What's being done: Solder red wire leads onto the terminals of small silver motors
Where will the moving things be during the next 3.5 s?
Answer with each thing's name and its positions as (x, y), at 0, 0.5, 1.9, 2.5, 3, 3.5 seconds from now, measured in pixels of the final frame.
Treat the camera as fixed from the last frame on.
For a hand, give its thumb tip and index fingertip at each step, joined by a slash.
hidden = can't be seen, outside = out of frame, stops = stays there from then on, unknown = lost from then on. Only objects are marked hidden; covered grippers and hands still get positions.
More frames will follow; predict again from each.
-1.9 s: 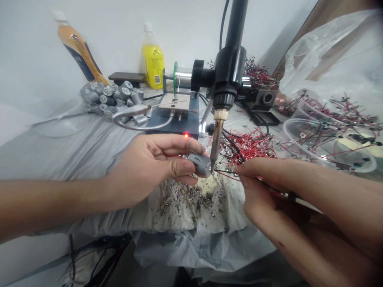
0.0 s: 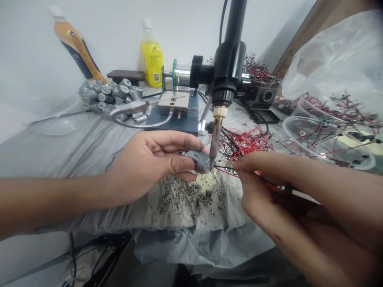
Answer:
right hand: (250, 183)/(234, 165) (252, 183)/(233, 163) (247, 184)/(238, 164) (252, 179)/(234, 171) (251, 177)/(239, 178) (252, 178)/(240, 178)

